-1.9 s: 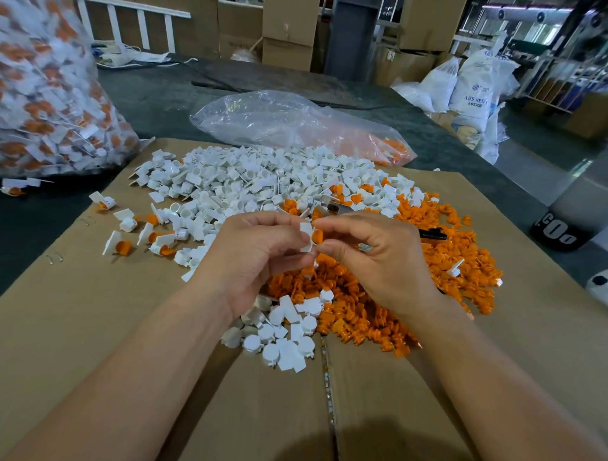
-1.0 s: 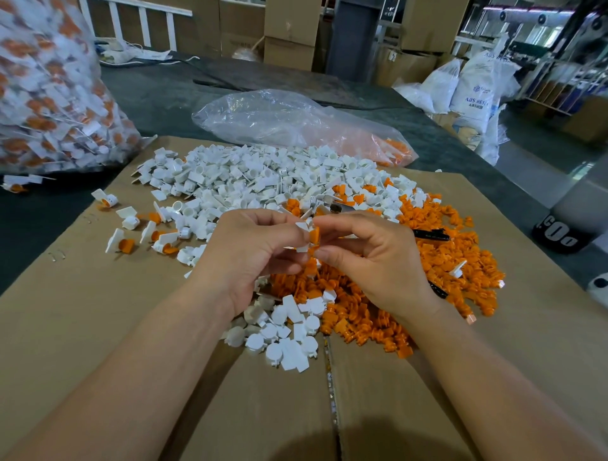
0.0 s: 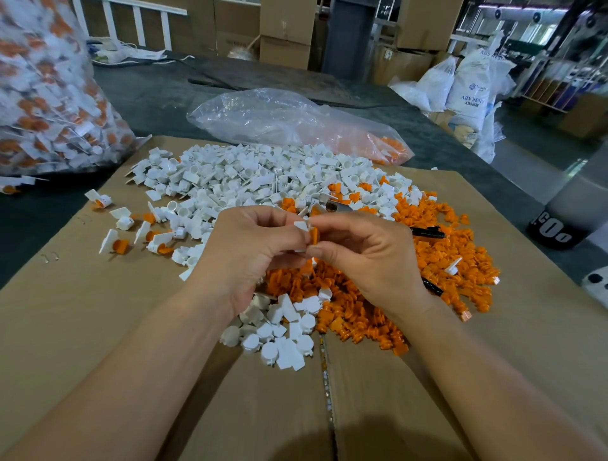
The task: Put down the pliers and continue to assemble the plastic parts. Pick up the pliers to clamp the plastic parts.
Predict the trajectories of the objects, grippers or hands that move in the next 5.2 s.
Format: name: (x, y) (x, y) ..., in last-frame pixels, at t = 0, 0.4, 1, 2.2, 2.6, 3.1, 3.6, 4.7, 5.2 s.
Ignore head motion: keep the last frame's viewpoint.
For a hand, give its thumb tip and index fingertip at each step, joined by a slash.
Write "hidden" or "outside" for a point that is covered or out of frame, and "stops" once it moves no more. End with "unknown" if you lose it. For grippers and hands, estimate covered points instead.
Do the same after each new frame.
metal pliers with red and black handles: (423, 232) (423, 232) (423, 232) (423, 232) (423, 232) (423, 232) (366, 226) (332, 216) (324, 220)
white and orange plastic clip: (308, 232) (311, 232) (311, 233) (310, 228) (310, 229) (300, 220) (297, 218) (278, 192) (272, 196)
left hand: (312, 241)/(313, 239) (316, 249)/(314, 238) (315, 242)/(319, 238) (316, 237)/(317, 235) (316, 237)/(314, 235) (306, 229)/(301, 219) (302, 225)/(297, 217) (285, 195)/(280, 197) (280, 200)/(277, 199)
right hand: (307, 244)/(312, 200) (314, 245)/(317, 204) (308, 248)/(309, 207) (312, 248)/(310, 216) (311, 251)/(309, 220) (361, 266)/(381, 213) (377, 244)/(384, 188) (332, 236)/(344, 207) (322, 244)/(340, 237)

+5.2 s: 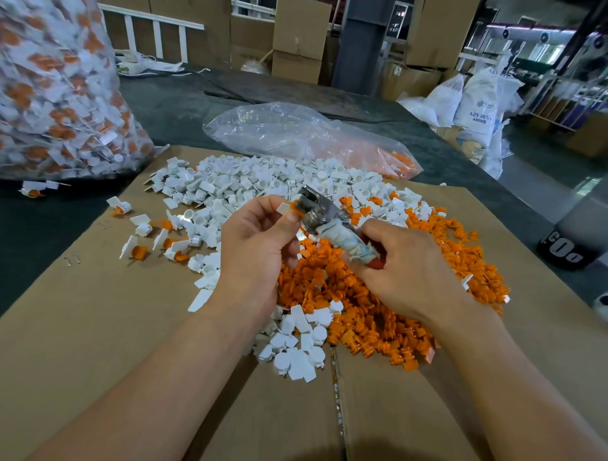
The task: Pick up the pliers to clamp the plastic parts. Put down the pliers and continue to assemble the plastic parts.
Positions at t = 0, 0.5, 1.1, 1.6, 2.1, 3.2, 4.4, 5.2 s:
metal pliers with red and black handles: (342, 235) (339, 236) (361, 231) (366, 240) (366, 242) (435, 255) stops
white and orange plastic clip: (291, 209) (286, 212) (192, 195) (77, 216) (16, 198) (16, 198) (16, 198) hidden
white plastic part with wire: hidden hidden hidden hidden hidden (306, 231) (312, 237) (330, 242)
orange plastic part: hidden hidden hidden hidden hidden hidden (323, 235) (335, 245)
left hand: (296, 212)/(294, 212) (292, 216)/(291, 212) (200, 193)/(212, 199) (208, 190)/(211, 190) (243, 233)/(245, 212) (300, 227)/(311, 218) (328, 245)/(336, 217) (339, 261)/(340, 227)
right hand: (335, 257)/(353, 251) (334, 258)/(347, 248) (346, 251)/(374, 217) (346, 264)/(373, 229) (346, 256)/(372, 225) (331, 237)/(321, 233) (325, 237)/(324, 239) (330, 245)/(338, 255)

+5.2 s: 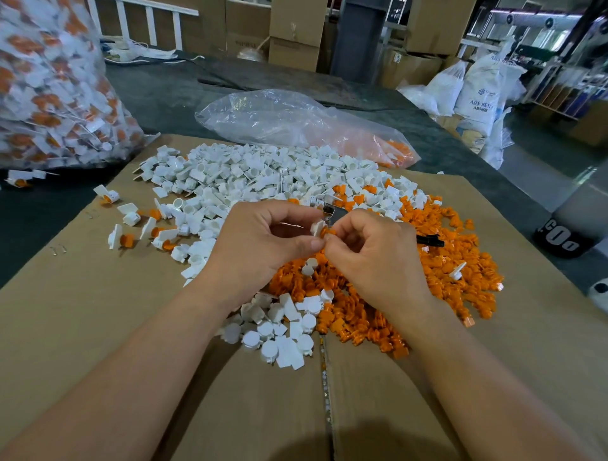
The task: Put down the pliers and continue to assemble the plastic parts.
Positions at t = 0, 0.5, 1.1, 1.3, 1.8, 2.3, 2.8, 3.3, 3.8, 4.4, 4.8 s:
white plastic part with wire: (317, 228) (320, 231) (300, 220) (300, 225) (301, 227) (299, 224) (298, 222) (304, 222) stops
orange plastic part: (325, 232) (328, 233) (312, 230) (312, 233) (311, 235) (309, 233) (309, 229) (315, 231) stops
left hand: (327, 248)/(328, 214) (327, 255)/(330, 221) (306, 231)/(314, 215) (307, 242)/(309, 229) (308, 244)/(304, 235) (305, 241)/(302, 234) (305, 234)/(301, 231) (311, 236)/(310, 235) (313, 234)/(311, 233) (312, 235)/(311, 234) (318, 231)/(314, 233)
right hand: (320, 232)/(327, 242) (320, 235)/(326, 246) (306, 238)/(311, 202) (309, 239)/(308, 211) (312, 240)/(309, 215) (308, 243)/(308, 205) (308, 243)/(307, 205) (309, 239)/(308, 208) (307, 241)/(310, 207) (306, 242)/(309, 211) (309, 238)/(313, 206)

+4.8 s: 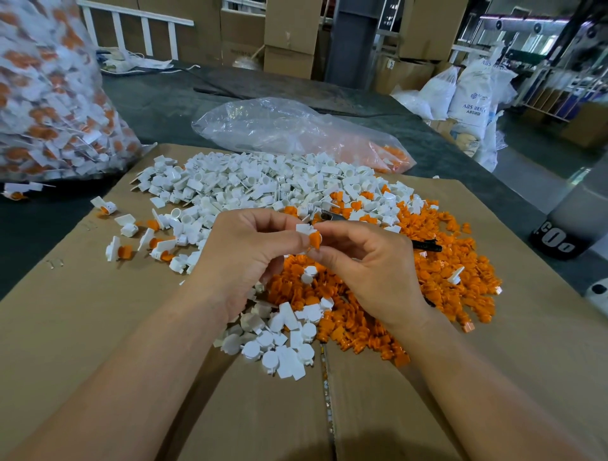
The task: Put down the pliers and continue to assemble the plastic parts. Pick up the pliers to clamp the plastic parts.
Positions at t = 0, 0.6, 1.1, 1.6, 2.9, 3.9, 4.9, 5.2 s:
metal pliers with red and black handles: (422, 245) (422, 245) (422, 245) (422, 245) (380, 192) (332, 227) (328, 230) (348, 223)
white plastic part with wire: (305, 229) (302, 230) (302, 232) (304, 233) (275, 206) (272, 202) (269, 206) (212, 193)
orange plastic part: (315, 240) (313, 240) (314, 243) (316, 242) (289, 207) (286, 200) (282, 204) (201, 190)
left hand: (317, 240)/(312, 242) (312, 242)/(313, 237) (312, 246)/(316, 246) (315, 245)/(317, 246) (291, 212)/(285, 209) (286, 206)/(284, 205) (282, 207)/(279, 209) (210, 188)/(221, 199)
right hand: (308, 247)/(311, 215) (306, 250)/(315, 204) (311, 251)/(312, 212) (311, 253)/(311, 217) (384, 219)/(374, 189) (331, 243)/(335, 223) (333, 251)/(342, 243) (343, 243)/(358, 213)

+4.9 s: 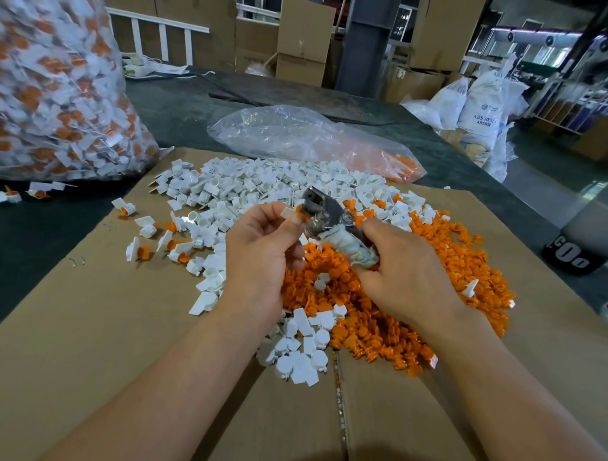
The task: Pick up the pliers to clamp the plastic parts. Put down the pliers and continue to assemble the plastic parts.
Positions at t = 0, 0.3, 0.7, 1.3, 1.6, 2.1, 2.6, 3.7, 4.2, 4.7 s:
metal pliers with red and black handles: (346, 239) (363, 231) (367, 239) (371, 242) (426, 255) stops
white plastic part with wire: (288, 213) (232, 199) (145, 213) stops
orange plastic part: (300, 211) (222, 195) (193, 205) (151, 220) stops
white plastic part with wire: hidden hidden hidden hidden hidden (295, 243) (296, 232) (311, 240) (319, 243) (326, 249)
left hand: (299, 214)/(297, 215) (229, 193)/(240, 204) (166, 205)/(185, 196) (266, 247)/(273, 232) (269, 243)/(274, 246) (293, 238)/(292, 245) (291, 236)/(307, 215) (319, 258)/(316, 244) (323, 254)/(326, 246) (331, 254)/(334, 250)
right hand: (347, 258)/(357, 251) (356, 251)/(371, 221) (346, 259)/(375, 217) (351, 248)/(372, 224) (333, 253)/(335, 244) (301, 270)/(300, 259) (323, 248)/(326, 247) (328, 245)/(331, 244) (327, 246)/(334, 260) (330, 249)/(334, 264)

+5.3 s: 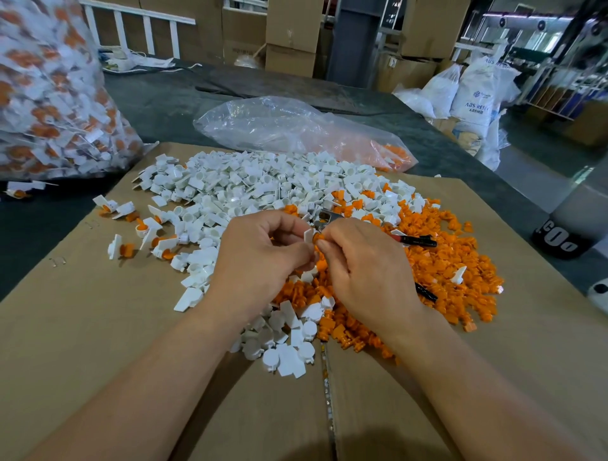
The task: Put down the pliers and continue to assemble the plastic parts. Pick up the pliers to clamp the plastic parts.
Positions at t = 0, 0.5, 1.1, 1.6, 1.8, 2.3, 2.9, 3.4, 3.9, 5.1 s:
metal pliers with red and black handles: (405, 240) (405, 240) (405, 240) (405, 240) (405, 240) (405, 240) (405, 240) (405, 240) (405, 240) (358, 239)
white plastic part with wire: (309, 236) (313, 243) (299, 228) (297, 230) (297, 235) (297, 234) (299, 234) (301, 235) (300, 235) (292, 225)
orange plastic part: (318, 239) (319, 246) (310, 236) (309, 240) (310, 243) (309, 243) (312, 244) (314, 245) (313, 245) (305, 231)
left hand: (313, 246)/(317, 238) (317, 250)/(322, 242) (306, 237)/(309, 233) (307, 247)/(307, 240) (307, 252)/(307, 245) (310, 250)/(304, 247) (309, 253)/(304, 246) (312, 253)/(308, 246) (312, 251)/(310, 246) (305, 240)/(299, 231)
right hand: (325, 240)/(329, 248) (316, 241)/(319, 252) (305, 244)/(306, 243) (305, 249)/(306, 205) (305, 252)/(305, 212) (310, 256)/(304, 220) (305, 255)/(303, 216) (307, 254)/(307, 226) (307, 253)/(304, 215) (354, 264)/(374, 231)

